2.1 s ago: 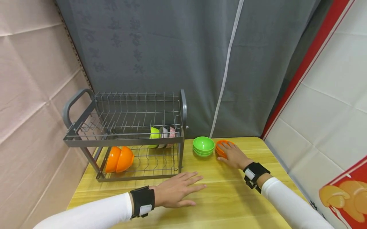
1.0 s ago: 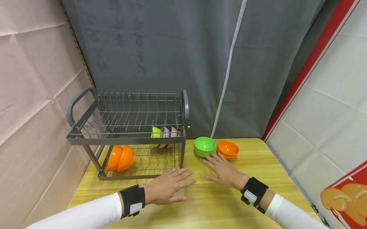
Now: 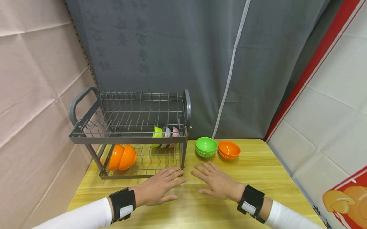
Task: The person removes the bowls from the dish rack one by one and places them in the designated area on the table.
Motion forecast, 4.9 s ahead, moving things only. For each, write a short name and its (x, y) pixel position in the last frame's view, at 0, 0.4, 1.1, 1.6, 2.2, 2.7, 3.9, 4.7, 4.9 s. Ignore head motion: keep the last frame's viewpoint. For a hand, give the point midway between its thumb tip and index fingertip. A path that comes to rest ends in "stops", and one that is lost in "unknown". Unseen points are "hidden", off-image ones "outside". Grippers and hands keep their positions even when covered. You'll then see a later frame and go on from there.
left hand: (184, 190) (180, 188) (174, 183) (169, 179) (162, 176) (154, 169) (130, 157) (125, 156) (125, 160)
right hand: (195, 183) (190, 186) (183, 189) (179, 190) (172, 189) (168, 188) unknown

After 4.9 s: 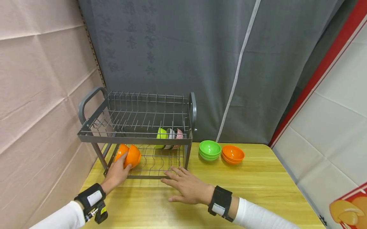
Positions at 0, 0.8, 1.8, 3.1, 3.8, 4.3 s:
orange plastic bowl: (133, 156) (135, 158) (145, 158) (154, 164) (158, 166) (163, 169)
left hand: (129, 159) (128, 162) (140, 163) (154, 175) (158, 181) (158, 186)

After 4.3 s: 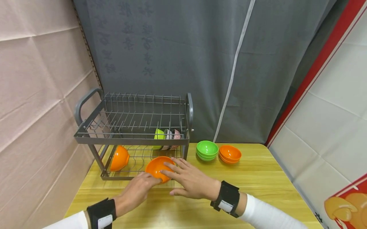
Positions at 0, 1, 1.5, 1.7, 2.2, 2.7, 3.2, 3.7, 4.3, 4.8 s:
orange plastic bowl: (160, 169) (168, 175) (172, 179) (173, 179) (175, 179) (180, 177) (187, 176) (195, 174) (202, 171) (207, 168)
left hand: (156, 187) (164, 193) (167, 198) (168, 199) (171, 201) (176, 201) (178, 201) (180, 199) (181, 196) (184, 195)
right hand: (165, 184) (167, 193) (173, 198) (176, 199) (179, 200) (186, 199) (192, 197) (201, 194) (207, 190) (211, 185)

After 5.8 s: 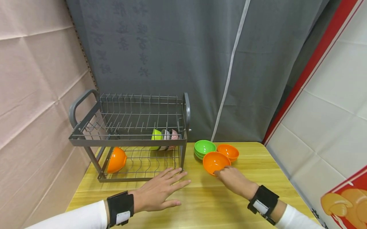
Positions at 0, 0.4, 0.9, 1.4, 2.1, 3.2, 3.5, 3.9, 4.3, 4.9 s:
orange plastic bowl: (217, 163) (219, 162) (222, 162) (225, 158) (229, 149) stops
right hand: (220, 181) (222, 180) (224, 178) (226, 173) (230, 162) (231, 159) (230, 159) (224, 151) (217, 156) (206, 169)

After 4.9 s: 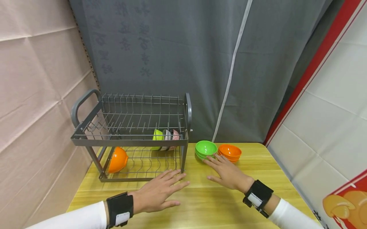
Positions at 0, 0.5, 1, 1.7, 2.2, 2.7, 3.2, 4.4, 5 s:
left hand: (186, 195) (183, 192) (178, 189) (169, 184) (164, 182) (160, 181) (153, 177) (123, 156) (117, 156)
right hand: (207, 170) (199, 177) (191, 185) (179, 187) (173, 187) (167, 187) unknown

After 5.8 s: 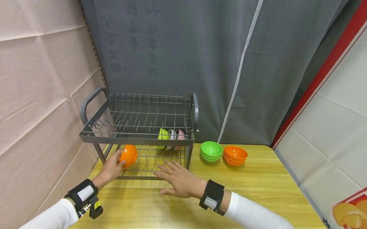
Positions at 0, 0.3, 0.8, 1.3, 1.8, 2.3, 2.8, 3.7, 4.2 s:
orange plastic bowl: (128, 156) (130, 155) (139, 158) (140, 161) (144, 165) (150, 168) (156, 169) (162, 167) (164, 169)
left hand: (125, 159) (127, 156) (136, 163) (140, 169) (146, 176) (152, 180) (152, 185) (159, 185) (162, 189)

